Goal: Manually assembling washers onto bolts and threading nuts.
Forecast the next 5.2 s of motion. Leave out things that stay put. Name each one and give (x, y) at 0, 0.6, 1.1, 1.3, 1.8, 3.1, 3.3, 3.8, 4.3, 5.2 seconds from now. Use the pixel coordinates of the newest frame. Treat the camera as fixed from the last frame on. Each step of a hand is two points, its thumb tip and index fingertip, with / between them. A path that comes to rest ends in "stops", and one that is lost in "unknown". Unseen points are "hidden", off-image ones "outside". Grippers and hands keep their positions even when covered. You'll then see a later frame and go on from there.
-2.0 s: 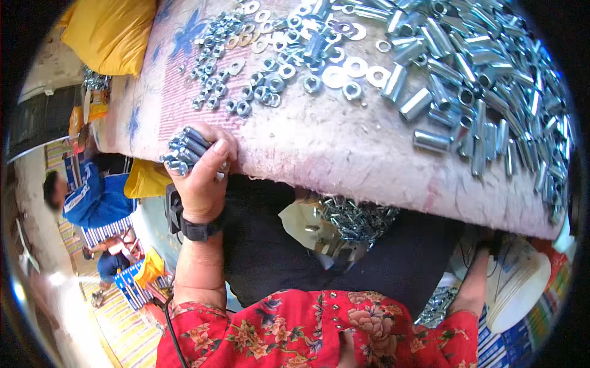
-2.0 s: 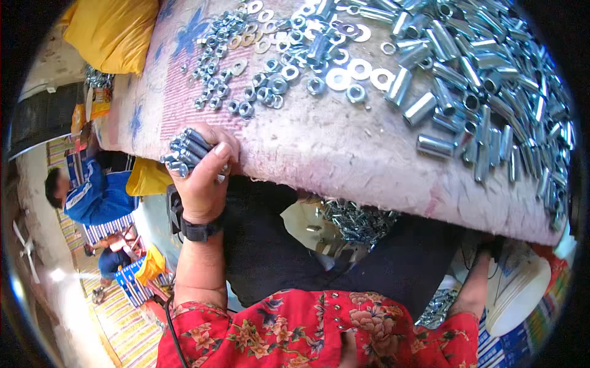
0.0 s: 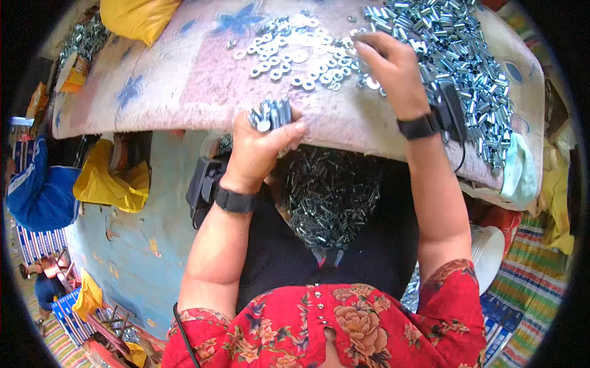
bunch of steel bolts: (271, 115) (279, 141) (288, 140) (277, 133) (269, 130) (268, 122) (268, 119) (262, 120) (266, 123) (271, 123)
steel bolt: hidden (314, 141) (332, 136) (321, 120) (310, 112) (307, 106) (305, 100) (303, 97) (310, 105) (317, 107)
left hand: (298, 128)/(293, 116) (310, 158)/(311, 145) (317, 151)/(320, 146) (305, 138)/(308, 133) (294, 129)/(298, 127) (295, 121)/(297, 124) (296, 118)/(297, 115) (289, 117)/(291, 113) (293, 124)/(294, 120) (299, 126)/(300, 121)
right hand: (359, 48)/(354, 41) (319, 140)/(316, 134) (353, 125)/(345, 118) (378, 88)/(377, 83) (351, 79)/(350, 71) (312, 86)/(311, 78) (304, 80)/(300, 73) (348, 29)/(356, 16) (365, 68)/(354, 61) (337, 137)/(333, 99)

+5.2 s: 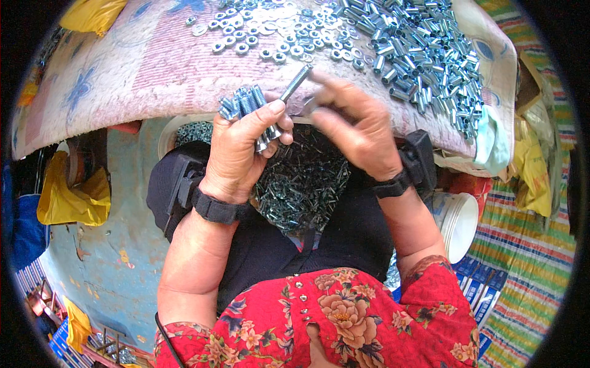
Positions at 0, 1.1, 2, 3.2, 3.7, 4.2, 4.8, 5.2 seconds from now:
bunch of steel bolts: (243, 104) (251, 117) (229, 102) (245, 106) stops
steel bolt: (296, 83) (302, 106) (276, 78) (292, 85) stops
metal sleeve tube: hidden (303, 105) (270, 85) (286, 92) stops
left hand: (277, 104)/(276, 100) (288, 126)/(285, 111) (262, 94)/(262, 101) (278, 101)/(281, 108) (274, 102)/(276, 106) (277, 102)/(279, 104) (272, 100)/(274, 102) (275, 101)/(277, 107)
right hand: (318, 115)/(314, 74) (303, 107)/(317, 106) (302, 11)/(304, 8) (324, 55)/(326, 50) (307, 53)/(311, 49) (314, 79)/(310, 74) (299, 55)/(297, 41) (312, 80)/(307, 62)

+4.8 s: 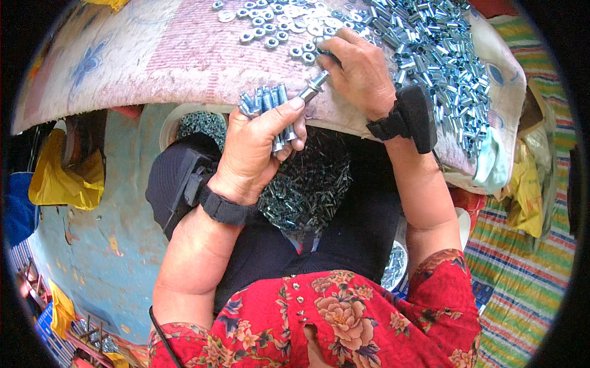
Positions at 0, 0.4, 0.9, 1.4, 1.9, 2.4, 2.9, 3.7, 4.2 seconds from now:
bunch of steel bolts: (265, 101) (266, 103) (276, 108) (289, 117) (280, 116) (301, 137) (297, 127) (297, 119) (299, 120)
steel bolt: (313, 86) (318, 88) (326, 105) (338, 119) (330, 123) (340, 123) (348, 123) hidden hidden
metal sleeve tube: (308, 93) (311, 94) (320, 108) (335, 121) (326, 126) hidden hidden hidden hidden
flat steel washer: (313, 86) (317, 89) (329, 105) (332, 112) (336, 121) hidden hidden hidden hidden
steel hex nut: hidden (335, 76) (340, 96) (356, 118) (349, 119) hidden hidden hidden hidden
left hand: (298, 102)/(299, 104) (301, 103)/(301, 110) (310, 113)/(309, 122) (321, 118)/(320, 119) (313, 124)/(315, 122) (343, 162)/(341, 125) (331, 139)/(327, 140) (328, 125)/(327, 132) (335, 136)/(331, 137)
right hand: (323, 58)/(323, 45) (340, 87)/(337, 68) (344, 106)/(346, 91) (357, 129)/(363, 71) (342, 137)/(347, 108) (322, 135)/(319, 135) (385, 104)/(384, 95) (411, 77)/(412, 65) (387, 110)/(387, 79)

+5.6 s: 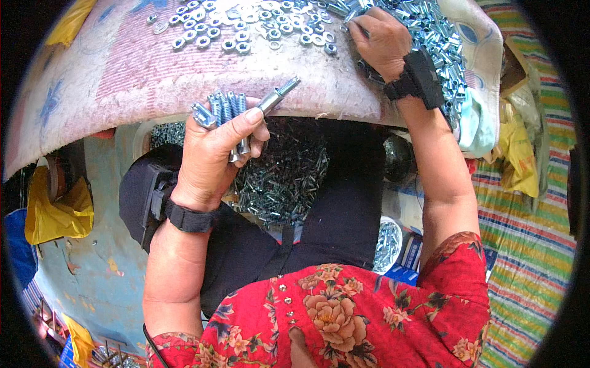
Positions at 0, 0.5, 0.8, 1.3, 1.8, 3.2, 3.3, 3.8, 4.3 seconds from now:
bunch of steel bolts: (221, 110) (213, 111) (214, 110) (225, 109) (230, 107) (228, 117) (229, 118) (177, 95) (205, 109)
steel bolt: (278, 95) (271, 93) (271, 91) (287, 100) (291, 95) (287, 115) (292, 113) (226, 59) (268, 96)
metal sleeve tube: (269, 102) (261, 101) (263, 99) (280, 105) (281, 102) (281, 117) (284, 116) (223, 67) (261, 102)
flat steel washer: hidden hidden hidden (307, 87) (294, 92) (296, 111) (300, 111) (228, 51) (271, 93)
steel hex nut: hidden hidden hidden hidden hidden (315, 105) (316, 103) (232, 42) (281, 84)
left hand: (257, 110)/(259, 107) (246, 112)/(250, 107) (249, 110)/(251, 108) (263, 115)/(267, 107) (264, 112)/(269, 106) (268, 127)/(267, 125) (268, 126)/(273, 118) (209, 84)/(212, 88) (246, 115)/(246, 110)
right hand: (351, 23)/(355, 22) (344, 29)/(352, 30) (344, 14)/(344, 18) (318, 72)/(279, 61) (340, 38)/(353, 36) (298, 96)/(319, 104) (317, 75)/(324, 105) (365, 270)/(255, 163) (286, 219)/(260, 217)

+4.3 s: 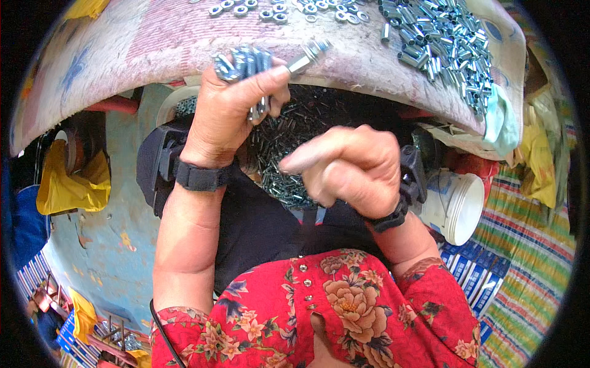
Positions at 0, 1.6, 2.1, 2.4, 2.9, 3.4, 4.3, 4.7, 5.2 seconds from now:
bunch of steel bolts: (242, 64) (254, 71) (252, 64) (252, 64) (249, 65) (239, 63) (253, 66) (255, 65) (261, 69)
steel bolt: hidden (305, 55) (305, 49) (306, 49) (300, 45) (290, 38) (305, 50) (308, 49) (312, 63)
metal sleeve tube: hidden hidden hidden hidden hidden hidden hidden (381, 11) (309, 66)
left hand: (284, 72)/(284, 70) (287, 72)/(288, 75) (286, 66)/(287, 74) (286, 64)/(287, 72) (284, 62)/(285, 70) (275, 58)/(278, 63) (286, 67)/(288, 73) (289, 63)/(293, 70) (303, 78)/(300, 70)
right hand: (322, 173)/(293, 171) (363, 1)/outside (365, 1)/(369, 2) outside (354, 0)/outside (312, 20)/(322, 16) (387, 18)/(383, 5) (395, 13)/(384, 4) (308, 56)/(326, 71)

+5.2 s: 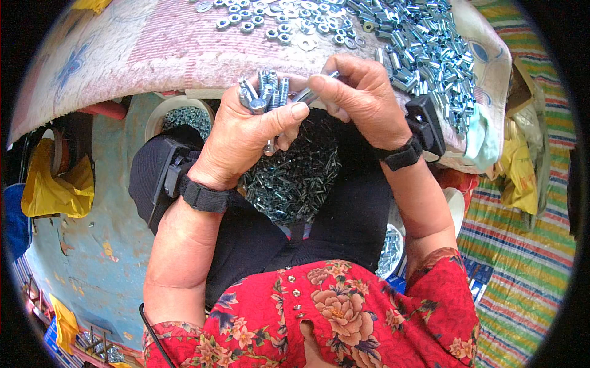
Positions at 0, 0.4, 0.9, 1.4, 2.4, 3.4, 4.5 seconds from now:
bunch of steel bolts: (264, 92) (241, 81) (238, 81) (241, 80) (255, 80) (275, 95) (286, 108)
steel bolt: (312, 90) (296, 64) (289, 62) (294, 64) (306, 69) (331, 96) hidden
metal sleeve tube: (309, 93) (289, 72) (283, 69) (288, 71) (300, 76) (324, 99) hidden
flat steel washer: hidden hidden (310, 41) (302, 53) (307, 68) (336, 95) hidden
steel hex nut: hidden hidden hidden hidden (339, 38) (351, 90) hidden
left hand: (303, 104)/(299, 95) (279, 83)/(281, 81) (272, 79)/(274, 81) (277, 80)/(278, 80) (288, 81)/(290, 89) (315, 105)/(315, 101) (320, 134)/(317, 120)
right hand: (309, 83)/(324, 98) (311, 40)/(324, 38) (309, 45)/(313, 41) (309, 61)/(316, 50) (338, 48)/(341, 41) (330, 70)/(368, 32) (304, 115)/(305, 110)

